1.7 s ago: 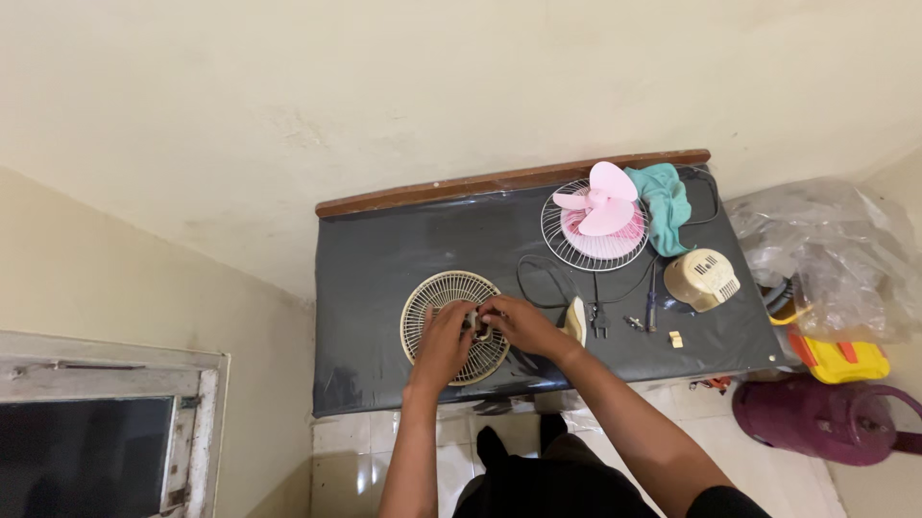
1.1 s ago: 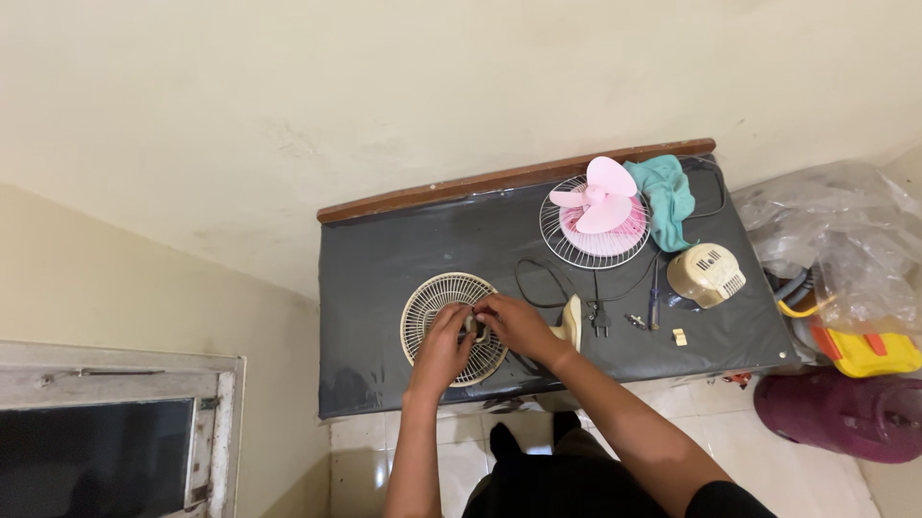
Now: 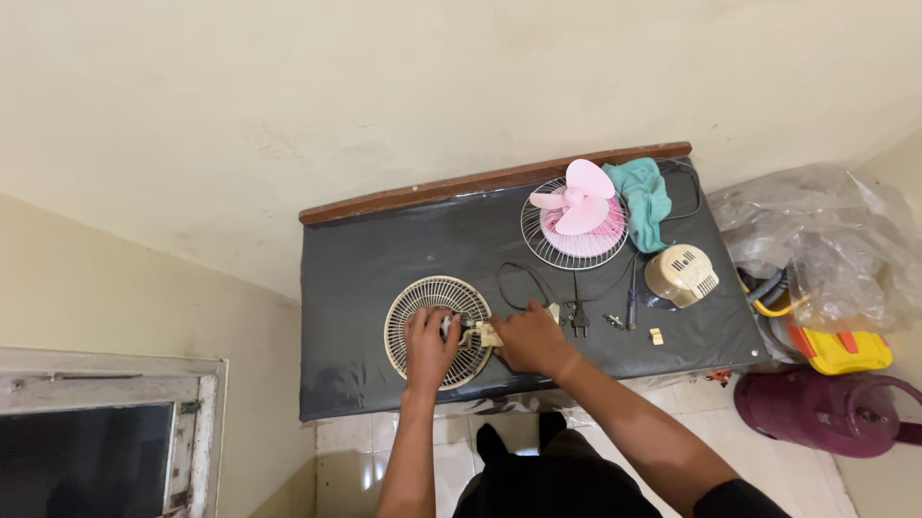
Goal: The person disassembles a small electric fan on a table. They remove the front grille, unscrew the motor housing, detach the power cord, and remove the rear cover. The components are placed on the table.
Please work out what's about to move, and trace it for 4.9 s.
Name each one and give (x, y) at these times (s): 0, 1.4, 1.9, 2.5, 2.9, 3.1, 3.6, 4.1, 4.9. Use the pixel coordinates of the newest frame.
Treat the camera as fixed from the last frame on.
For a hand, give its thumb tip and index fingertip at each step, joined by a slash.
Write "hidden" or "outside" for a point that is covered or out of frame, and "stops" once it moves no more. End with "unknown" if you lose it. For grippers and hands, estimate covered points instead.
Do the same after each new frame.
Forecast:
left hand: (457, 319)/(450, 315) (455, 316)/(448, 310) (459, 322)/(454, 310) (461, 330)/(457, 307) (462, 329)/(458, 309) (461, 328)/(458, 308) (461, 321)/(457, 302) (461, 316)/(458, 299) (464, 316)/(462, 295)
right hand: (500, 356)/(498, 323) (487, 348)/(486, 313) (468, 336)/(461, 317) (464, 325)/(459, 316) (464, 322)/(461, 315) (465, 322)/(463, 316) (469, 325)/(460, 306) (525, 318)/(520, 300) (579, 330)/(580, 318)

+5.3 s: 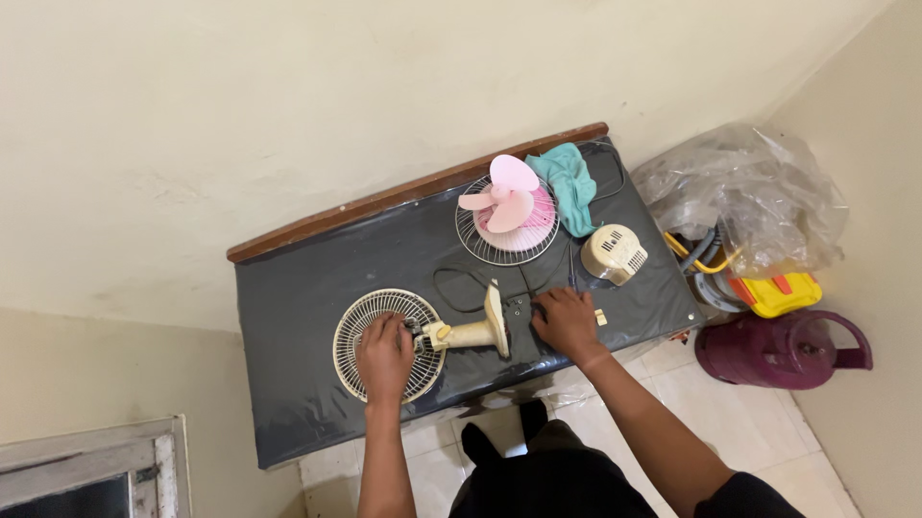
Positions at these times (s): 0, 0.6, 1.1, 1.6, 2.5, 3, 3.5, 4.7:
cream table fan body with rear grille: (418, 341) (417, 341) (417, 340) (416, 340) (412, 341) (402, 345) stops
small metal screw: hidden hidden hidden (525, 288) (492, 293) (406, 325) (398, 330) (397, 324)
left hand: (402, 327)/(402, 318) (397, 328)/(396, 324) (396, 327)/(396, 323) (396, 329)/(395, 326) (396, 330)/(394, 325) (399, 337)/(394, 326) (399, 338)/(395, 326) (410, 377)/(392, 324)
right hand: (535, 314)/(536, 304) (530, 295)/(528, 292) (528, 295)/(528, 290) (535, 287)/(528, 283) (503, 301)/(494, 290) (420, 330)/(408, 324) (408, 332)/(400, 323) (407, 332)/(400, 323)

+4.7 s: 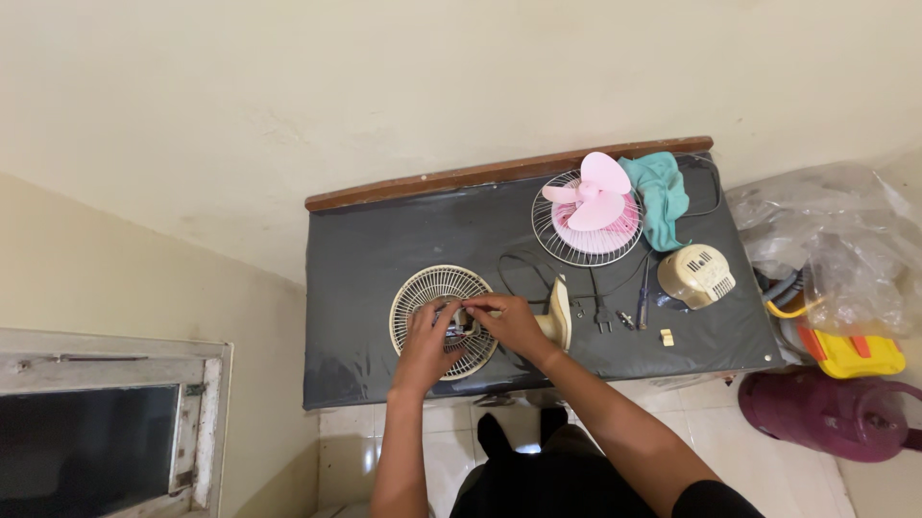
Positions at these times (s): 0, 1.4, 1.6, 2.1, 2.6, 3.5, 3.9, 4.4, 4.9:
left hand: (464, 356)/(459, 301) (461, 335)/(449, 313) (461, 333)/(449, 311) (462, 333)/(447, 312) (461, 335)/(446, 315) (463, 338)/(444, 319) (461, 340)/(444, 320) (467, 342)/(448, 324) (459, 339)/(437, 323)

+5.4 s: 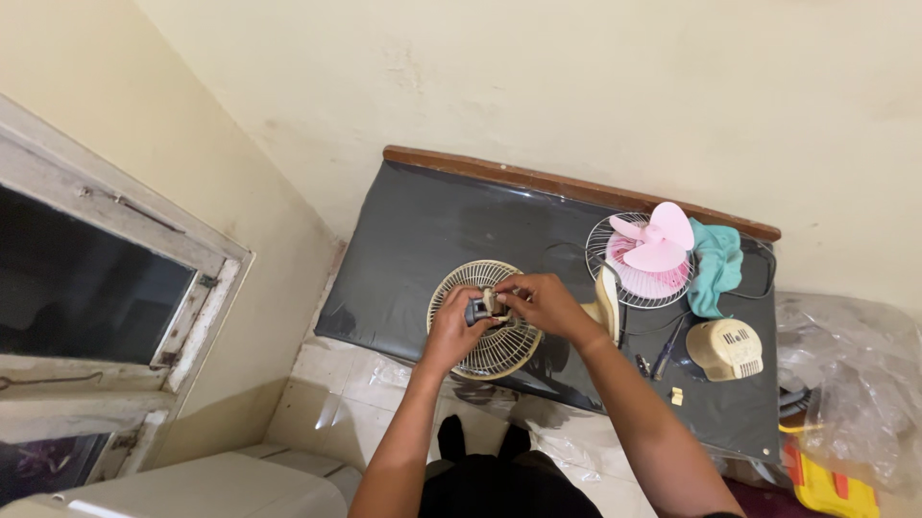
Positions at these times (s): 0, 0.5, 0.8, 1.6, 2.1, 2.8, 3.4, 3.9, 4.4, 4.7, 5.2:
cream table fan body with rear grille: (496, 318) (498, 319) (499, 324) (500, 333) (507, 330) (511, 328) (515, 328) (517, 327) (519, 322) stops
left hand: (495, 320)/(481, 298) (496, 324)/(485, 301) (499, 326)/(491, 302) (500, 322)/(500, 292) (501, 323)/(500, 289) (505, 325)/(501, 291) (510, 328)/(514, 292) (508, 326)/(507, 294) (511, 317)/(511, 288) (513, 320)/(514, 290) (520, 320)/(516, 293)
right hand: (502, 297)/(494, 287) (505, 301)/(498, 292) (509, 305)/(503, 300) (507, 315)/(500, 307) (504, 306)/(502, 294) (508, 300)/(507, 294) (512, 302)/(513, 292) (510, 309)/(507, 302) (509, 318)/(506, 297) (507, 330)/(513, 298) (550, 342)/(554, 314)

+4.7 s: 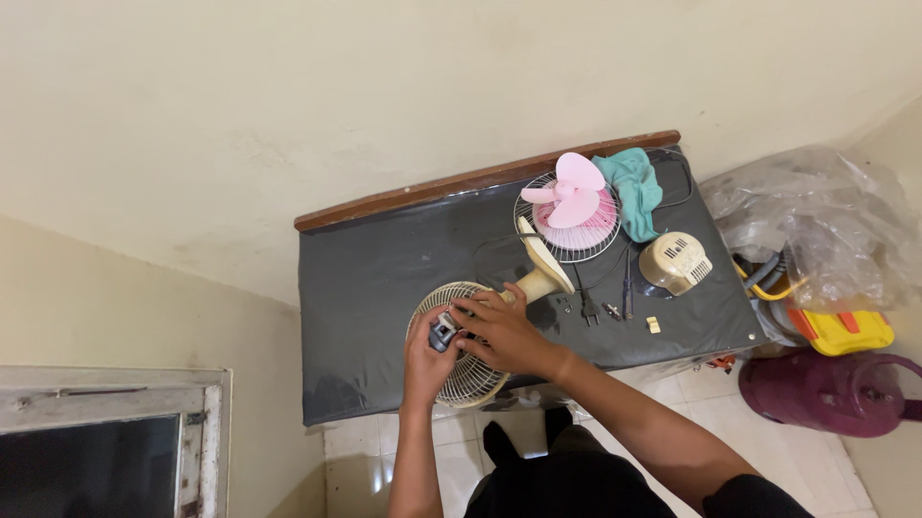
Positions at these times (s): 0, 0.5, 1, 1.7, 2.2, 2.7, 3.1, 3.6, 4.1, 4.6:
cream table fan body with rear grille: (467, 335) (472, 331) (479, 322) (478, 320) (478, 325) (468, 330) stops
blue-handled screwdriver: (627, 286) (627, 286) (627, 286) (627, 282) (603, 257) (485, 306) (478, 311) stops
left hand: (461, 334)/(448, 307) (468, 330)/(452, 308) (468, 325)/(453, 305) (465, 331)/(450, 311) (465, 338)/(450, 316) (458, 345)/(442, 322) stops
right hand: (460, 345)/(452, 313) (502, 337)/(492, 312) (587, 319)/(588, 310) (618, 300)/(630, 284) (607, 267)/(603, 247) (497, 310)/(493, 301) (497, 312)/(487, 304) stops

